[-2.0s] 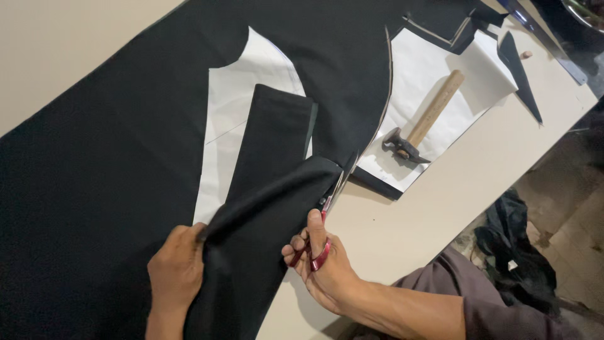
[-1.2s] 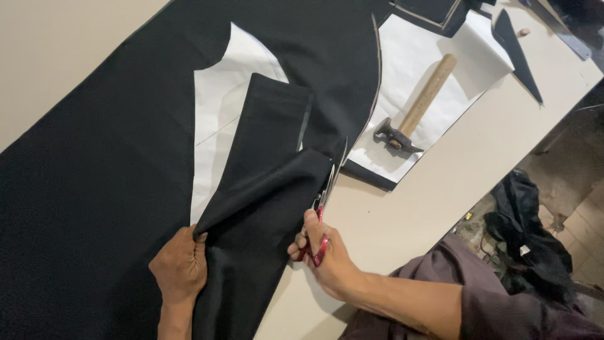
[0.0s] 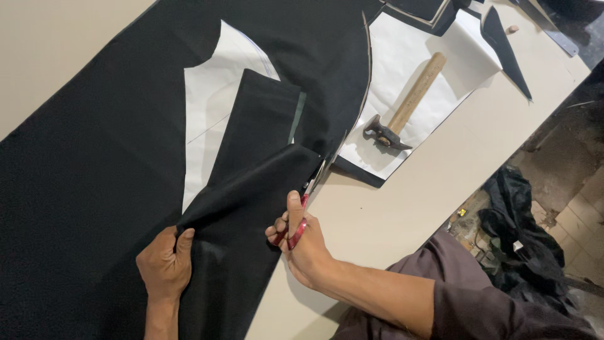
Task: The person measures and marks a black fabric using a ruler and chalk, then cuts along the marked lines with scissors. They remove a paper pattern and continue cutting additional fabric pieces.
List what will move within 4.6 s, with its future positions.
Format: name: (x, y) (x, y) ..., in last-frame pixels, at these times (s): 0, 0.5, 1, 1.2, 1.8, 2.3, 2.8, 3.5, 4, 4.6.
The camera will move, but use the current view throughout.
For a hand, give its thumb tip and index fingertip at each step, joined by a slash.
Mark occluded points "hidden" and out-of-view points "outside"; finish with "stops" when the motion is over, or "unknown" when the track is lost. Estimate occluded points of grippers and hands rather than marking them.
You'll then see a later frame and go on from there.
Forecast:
red-handled scissors: (309, 192) (307, 190) (316, 176) (318, 173) (329, 165) (346, 150) (360, 132) (379, 111) (378, 99) (382, 93)
large black fabric sheet: (156, 156) (154, 155) (154, 151) (154, 152) (153, 151) (155, 140) (156, 127) stops
left hand: (192, 228)/(188, 236) (189, 229)/(183, 243) (188, 229)/(183, 245) (188, 228)/(182, 241) (187, 227)/(183, 242) (187, 222)/(180, 239) (185, 218)/(179, 234) (183, 217)/(179, 230) (179, 219)/(175, 231) (180, 217)/(175, 226)
right hand: (299, 192)/(289, 222) (297, 192)/(287, 223) (304, 180)/(296, 213) (307, 173)/(298, 203) (319, 160)/(311, 191) (334, 149)/(329, 183) (352, 132)/(348, 164) (365, 114)/(366, 138) (370, 104)/(378, 136) (373, 95)/(379, 127)

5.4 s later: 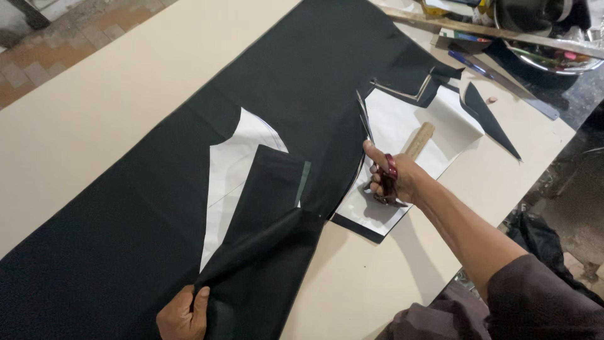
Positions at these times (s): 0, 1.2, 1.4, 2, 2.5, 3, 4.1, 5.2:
red-handled scissors: (371, 142) (563, 116) stops
wooden-handled hammer: (412, 151) (412, 151) (418, 165) (488, 57) (485, 65) stops
large black fabric sheet: (193, 203) (251, 174) stops
wide white paper pattern with matching black fabric piece: (415, 146) (415, 146) (415, 146) (415, 146) (415, 146) (406, 151) (416, 218) (416, 221)
left hand: (204, 286)/(201, 296) (391, 240)/(386, 224) (459, 200)/(458, 180) (453, 175)/(446, 159) (359, 208)/(341, 218) (351, 219)/(333, 222) (421, 227)/(389, 225) (430, 176)/(394, 182)
right hand: (367, 143)/(378, 168) (520, 143)/(518, 128) (438, 152)/(426, 147) (485, 94)/(471, 81) (450, 135)/(438, 124) (450, 142)/(435, 131) (445, 178)/(416, 146) (452, 186)/(436, 172)

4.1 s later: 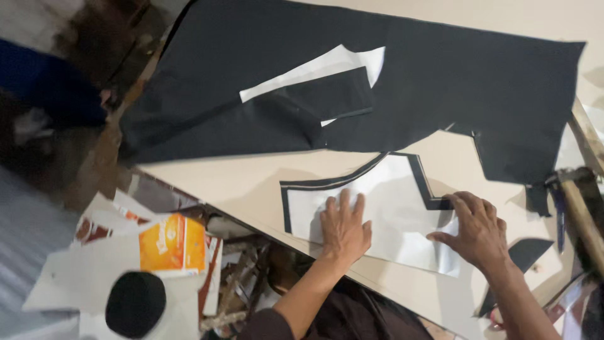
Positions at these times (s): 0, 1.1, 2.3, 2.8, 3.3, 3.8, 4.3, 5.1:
red-handled scissors: (557, 316) (557, 316) (557, 316) (577, 325) (513, 308) (487, 269) (480, 277) (477, 288)
wide white paper pattern with matching black fabric piece: (373, 210) (371, 216) (383, 241) (387, 240) (387, 242) (387, 240) (390, 241) (393, 243)
left hand: (368, 225)/(356, 196) (422, 217)/(398, 187) (422, 291)/(425, 262) (423, 291)/(431, 266) (421, 291)/(438, 271) (424, 289)/(441, 271) (424, 288)/(444, 269) (431, 299)/(448, 279)
right hand: (430, 240)/(448, 199) (426, 253)/(436, 242) (525, 328)/(550, 323) (543, 330)/(539, 338) (527, 331)/(521, 337) (484, 294)/(499, 298) (479, 297)/(480, 305) (458, 284)/(461, 295)

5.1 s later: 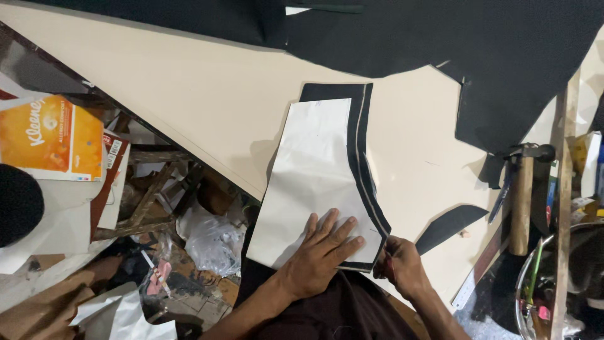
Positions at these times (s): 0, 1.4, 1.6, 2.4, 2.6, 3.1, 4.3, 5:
red-handled scissors: (386, 257) (381, 197) (383, 194) (373, 172) (428, 162) (448, 166) stops
wide white paper pattern with matching black fabric piece: (319, 184) (317, 183) (321, 179) (311, 179) (318, 168) (366, 161) (345, 179) (296, 155)
left hand: (337, 252)/(362, 240) (337, 260)/(355, 237) (337, 259)/(356, 238) (325, 258)/(345, 239) (325, 235)/(344, 213) (397, 164)/(401, 151) (289, 112)/(290, 94) (224, 103)/(206, 87)
right hand: (375, 246)/(372, 256) (381, 212)/(367, 212) (376, 213)/(361, 213) (374, 193)/(364, 202) (417, 195)/(422, 182) (379, 244)/(403, 229) (375, 245)/(424, 261) (325, 260)/(324, 269)

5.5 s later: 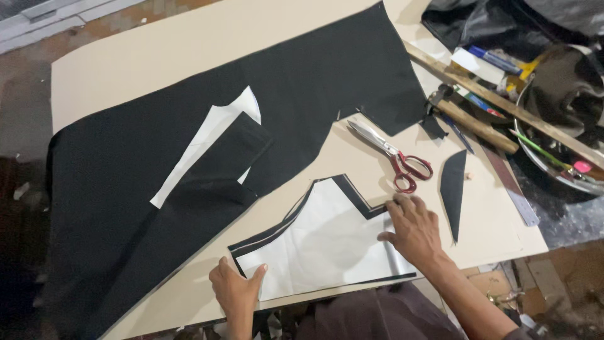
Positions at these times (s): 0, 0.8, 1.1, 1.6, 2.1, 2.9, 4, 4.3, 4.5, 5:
red-handled scissors: (394, 156) (394, 156) (394, 156) (394, 156) (394, 156) (429, 127) (428, 148) stops
large black fabric sheet: (217, 156) (217, 156) (217, 156) (217, 156) (217, 156) (191, 130) (180, 165) (188, 172) stops
wide white paper pattern with matching black fabric piece: (323, 241) (344, 209) (407, 221) hidden hidden hidden hidden hidden hidden hidden
left hand: (263, 268)/(223, 259) (330, 238)/(329, 207) (372, 248)/(388, 213) (362, 253)/(363, 243) (316, 251)/(316, 240) (173, 181)/(145, 165) (234, 295)/(232, 264) (246, 290)/(250, 264) (247, 284)/(251, 266) (221, 303)/(228, 271)
right hand: (378, 238)/(386, 201) (359, 221)/(360, 206) (433, 222)/(440, 212) unknown

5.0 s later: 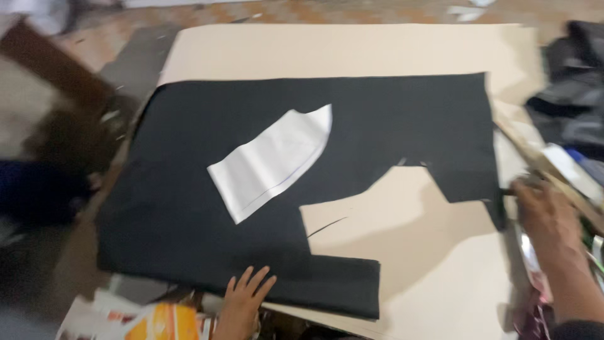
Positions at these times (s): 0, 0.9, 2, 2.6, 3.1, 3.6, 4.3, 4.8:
large black fabric sheet: (274, 175) (282, 176) (273, 187) (262, 178) stops
narrow curved white paper pattern: (271, 161) (271, 161) (271, 161) (276, 177) (405, 223) (467, 181) (472, 182) (474, 183)
left hand: (255, 308)/(273, 281) (200, 287)/(213, 264) (194, 272)/(200, 245) (261, 179)/(247, 172) (393, 197)/(398, 193) (432, 161)/(439, 147) (424, 184)/(426, 165) (426, 190)/(430, 166)
right hand: (524, 205)/(513, 184) (478, 191)/(471, 189) (465, 244)/(461, 220) (465, 326)/(475, 309) (475, 262)/(501, 235) (475, 217)/(482, 216) (494, 206)/(499, 207) (494, 210)/(505, 207)

